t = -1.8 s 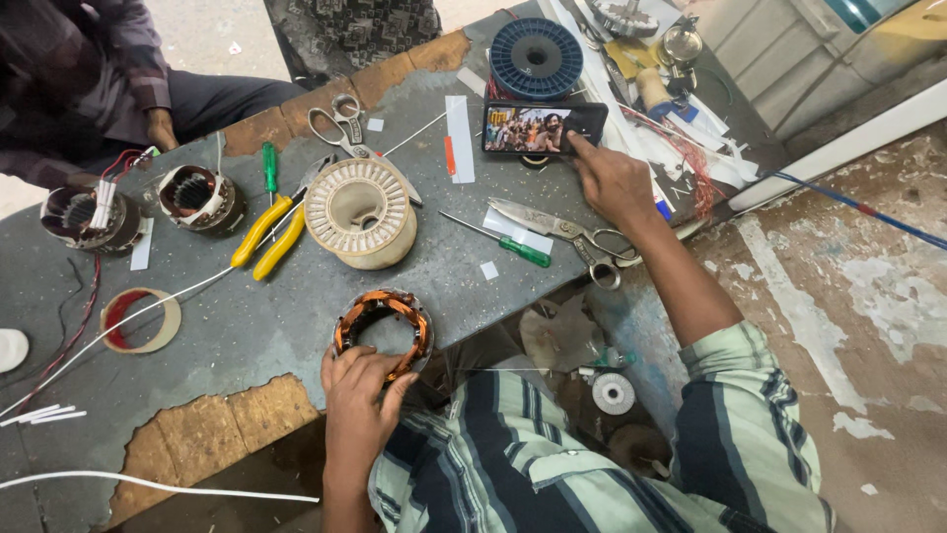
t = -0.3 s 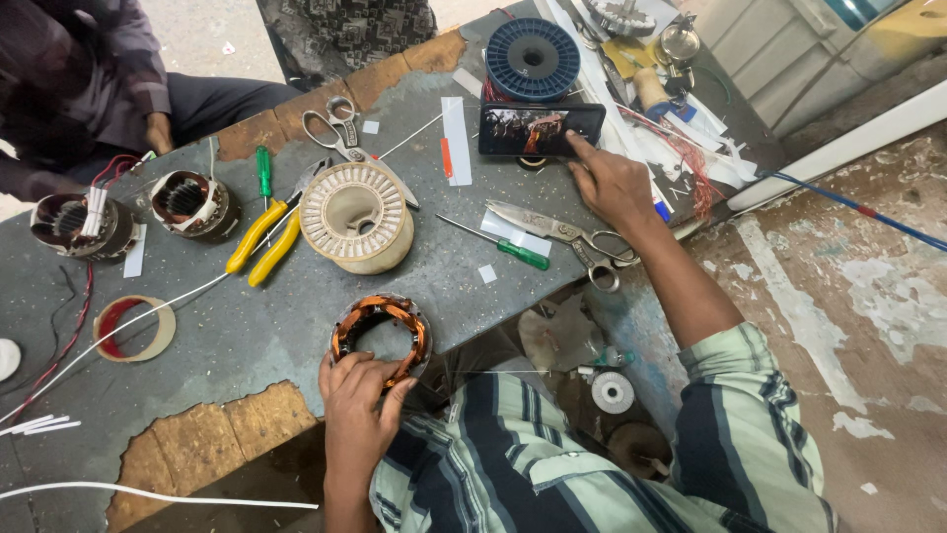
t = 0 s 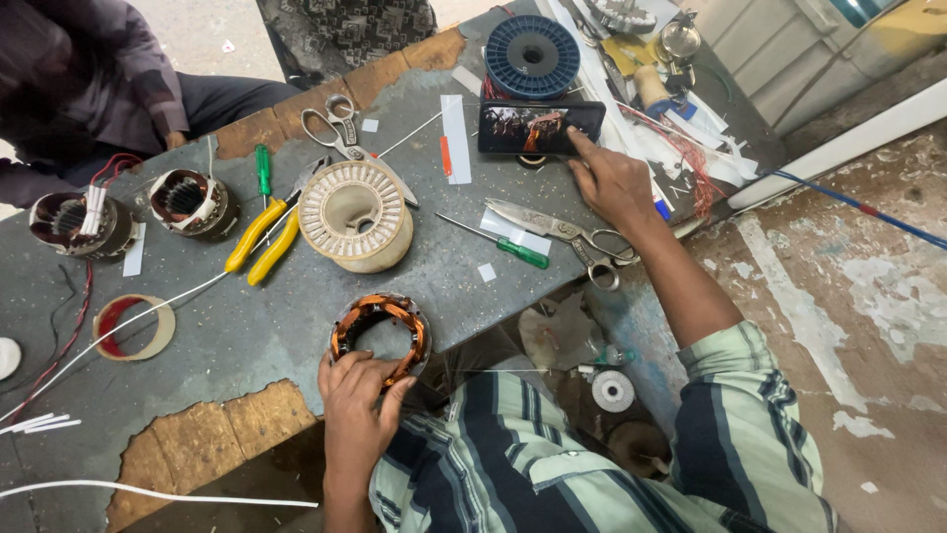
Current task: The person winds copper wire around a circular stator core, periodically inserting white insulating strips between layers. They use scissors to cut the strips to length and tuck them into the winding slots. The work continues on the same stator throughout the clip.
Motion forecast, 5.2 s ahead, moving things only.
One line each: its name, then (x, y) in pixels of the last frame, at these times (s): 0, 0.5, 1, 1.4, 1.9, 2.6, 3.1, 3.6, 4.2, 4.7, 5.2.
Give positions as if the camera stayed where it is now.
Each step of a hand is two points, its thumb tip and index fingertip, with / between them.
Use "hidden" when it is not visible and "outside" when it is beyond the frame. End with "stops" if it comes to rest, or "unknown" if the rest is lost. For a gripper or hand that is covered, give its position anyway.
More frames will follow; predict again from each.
stator core with orange copper windings: (380, 338) (381, 339) (381, 337) (381, 336) (381, 338) (384, 338) (381, 338) (374, 335) (372, 341) (372, 343) (358, 347)
left hand: (412, 379)/(397, 365) (412, 380)/(398, 366) (412, 378)/(397, 365) (412, 378)/(397, 366) (414, 378)/(397, 366) (411, 372)/(402, 361) (407, 371)/(401, 365) (403, 375)/(395, 363) (396, 387)/(392, 367) (371, 411)/(307, 390) (338, 379)/(318, 357)
right hand: (571, 165)/(570, 128) (573, 165)/(573, 128) (572, 166)/(572, 127) (573, 166)/(572, 129) (572, 168)/(571, 133) (449, 374)/(425, 357) (419, 370)/(409, 357) (411, 365)/(413, 354) (423, 369)/(407, 357) (447, 321)/(434, 298) (422, 366)/(412, 348)

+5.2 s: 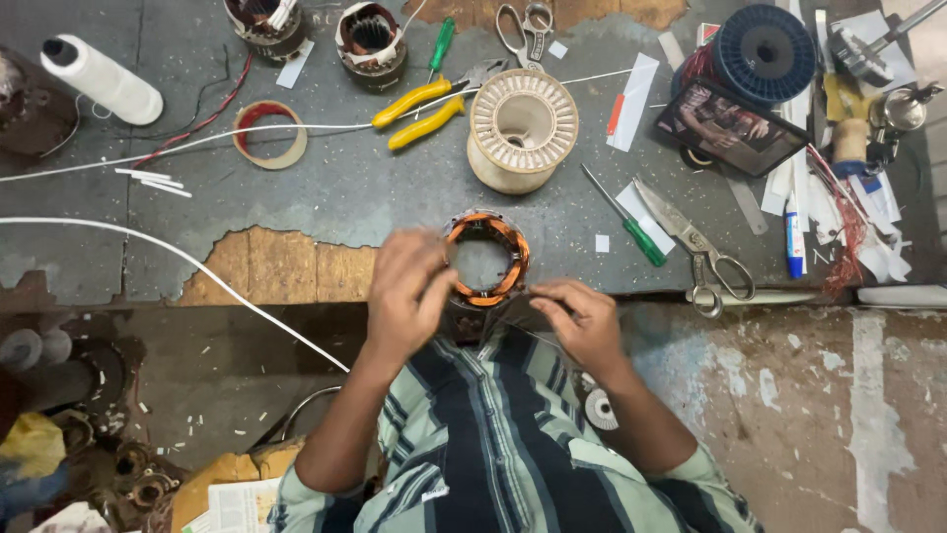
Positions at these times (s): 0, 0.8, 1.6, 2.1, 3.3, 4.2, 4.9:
left hand: (458, 278)/(451, 250) (486, 317)/(491, 301) (472, 305)/(492, 293) (474, 312)/(482, 293) (492, 326)/(493, 299) (497, 311)/(494, 301) (492, 337)/(429, 278)
right hand: (529, 305)/(527, 285) (508, 315)/(504, 297) (503, 311)/(504, 292) (526, 308)/(536, 291) (507, 315)/(510, 302) (513, 311)/(509, 299) (547, 273)/(536, 253)

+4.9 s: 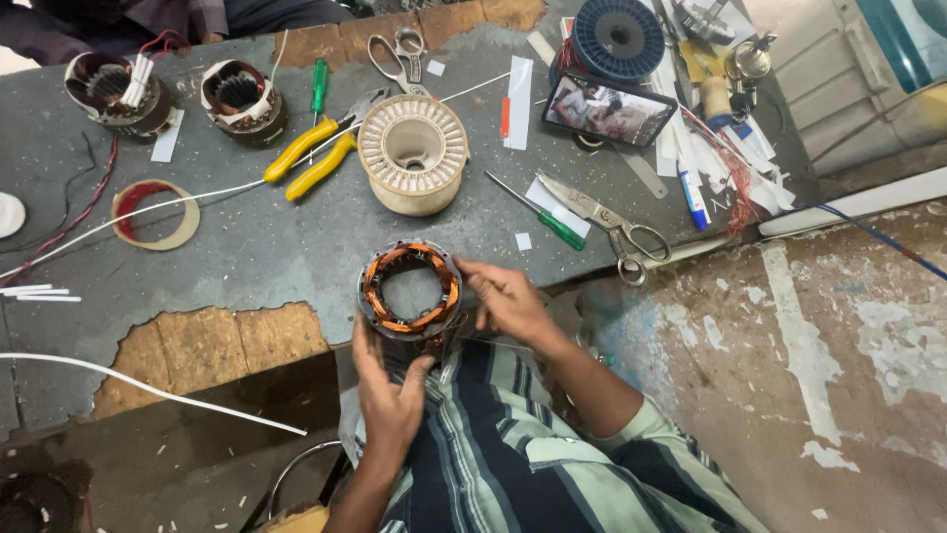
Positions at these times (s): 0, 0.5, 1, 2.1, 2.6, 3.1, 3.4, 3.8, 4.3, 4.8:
stator core with orange copper windings: (410, 292) (402, 287) (407, 286) (404, 280) (404, 277) (400, 276) (398, 275) (398, 274) (403, 278) (450, 301)
left hand: (432, 357)/(356, 316) (440, 359)/(425, 333) (400, 346)/(394, 340) (428, 319)/(423, 315) (423, 324)/(425, 305) (425, 335)/(421, 306) (431, 332)/(422, 302) (362, 278)/(358, 241) (380, 257)/(404, 225) (437, 266)/(437, 263)
right hand: (472, 280)/(458, 263) (469, 307)/(459, 293) (482, 289)/(475, 280) (441, 316)/(434, 306) (447, 315)/(430, 290) (441, 306)/(434, 294) (446, 301)/(438, 293) (474, 249)/(460, 232) (448, 249)/(445, 219) (478, 287)/(486, 249)

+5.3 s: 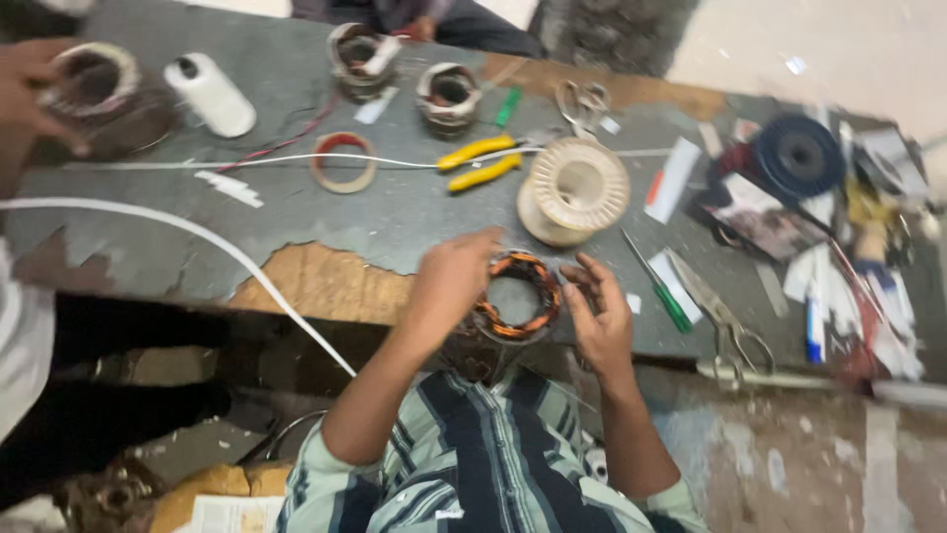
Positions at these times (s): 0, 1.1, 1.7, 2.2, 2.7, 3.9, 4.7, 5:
stator core with orange copper windings: (516, 296) (508, 300) (507, 309) (516, 296) (508, 297) (510, 278) stops
long white insulating strip: hidden hidden hidden hidden hidden hidden (657, 355) (545, 446)
left hand: (491, 257)/(502, 239) (495, 269)/(483, 236) (491, 277)/(480, 275) (463, 291)/(467, 263) (477, 286)/(473, 238) (544, 351)/(542, 303) (591, 409)/(582, 348) (519, 404)/(531, 373)
right hand: (572, 290)/(584, 261) (511, 272)/(509, 250) (502, 274)/(498, 263) (584, 298)/(584, 292) (576, 299)/(577, 295) (857, 299)/(878, 303) (679, 428)/(684, 434) (581, 481)/(577, 421)

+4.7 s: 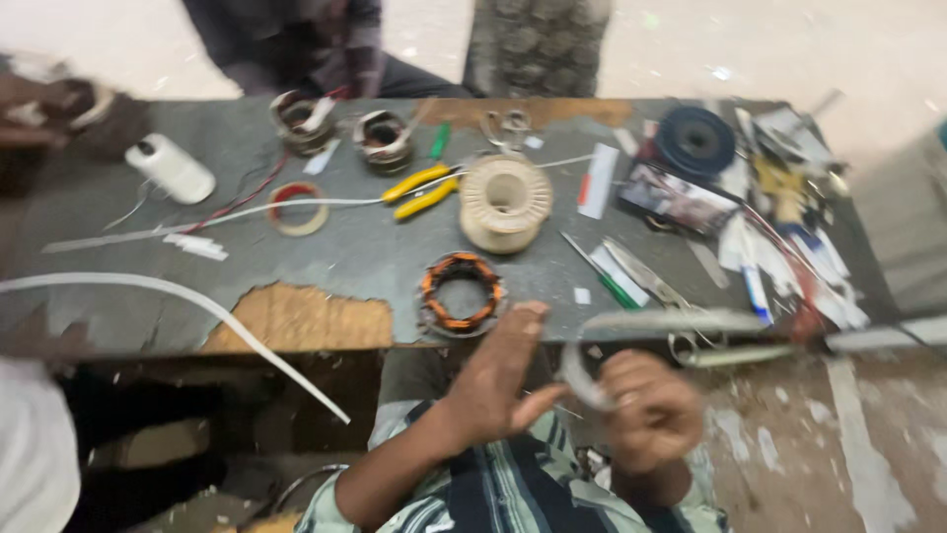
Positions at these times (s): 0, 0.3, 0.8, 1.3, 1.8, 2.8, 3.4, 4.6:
large metal tailor scissors: (666, 296) (666, 296) (666, 296) (666, 296) (666, 296) (473, 347) (456, 342) (437, 338)
long white insulating strip: (607, 329) (506, 416) (400, 297) (407, 272) (370, 294) (362, 278) (333, 276) (340, 240)
left hand: (553, 387)/(536, 324) (486, 385)/(493, 351) (348, 215)/(319, 195) (399, 363)/(404, 350) (399, 338)/(401, 328) (390, 275)/(390, 258) (358, 272)/(359, 265) (371, 287)/(364, 272)
right hand: (631, 395)/(636, 400) (535, 441)/(530, 386) (432, 367)/(422, 368) (442, 373)/(425, 360) (581, 337)/(580, 325) (468, 402)/(474, 390) (463, 392)/(456, 378) (440, 390)/(452, 369)

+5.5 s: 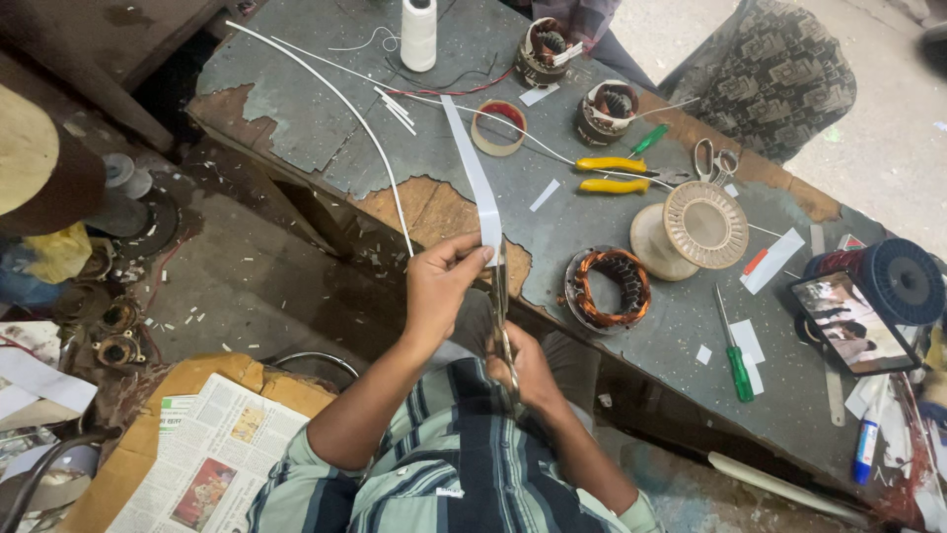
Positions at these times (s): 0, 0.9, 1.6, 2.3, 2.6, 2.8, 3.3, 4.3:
large metal tailor scissors: (500, 318) (498, 323) (502, 336) (516, 347) (520, 347) (520, 345) (523, 340) (525, 348)
long white insulating strip: (479, 181) (486, 182) (490, 212) (500, 236) (503, 227) (503, 251) (507, 243) (513, 281)
left hand: (486, 253)/(488, 234) (490, 235)/(489, 215) (485, 236)/(485, 217) (498, 253)/(497, 236) (502, 260)/(501, 242) (499, 239)/(500, 219) (503, 256)/(504, 239) (510, 262)/(510, 249)
right hand: (483, 361)/(493, 353) (478, 363)/(491, 362) (485, 375)/(500, 369) (498, 381)/(503, 363) (495, 370)/(507, 363) (496, 379)/(510, 370) (504, 373)/(511, 367) (509, 373)/(508, 354)

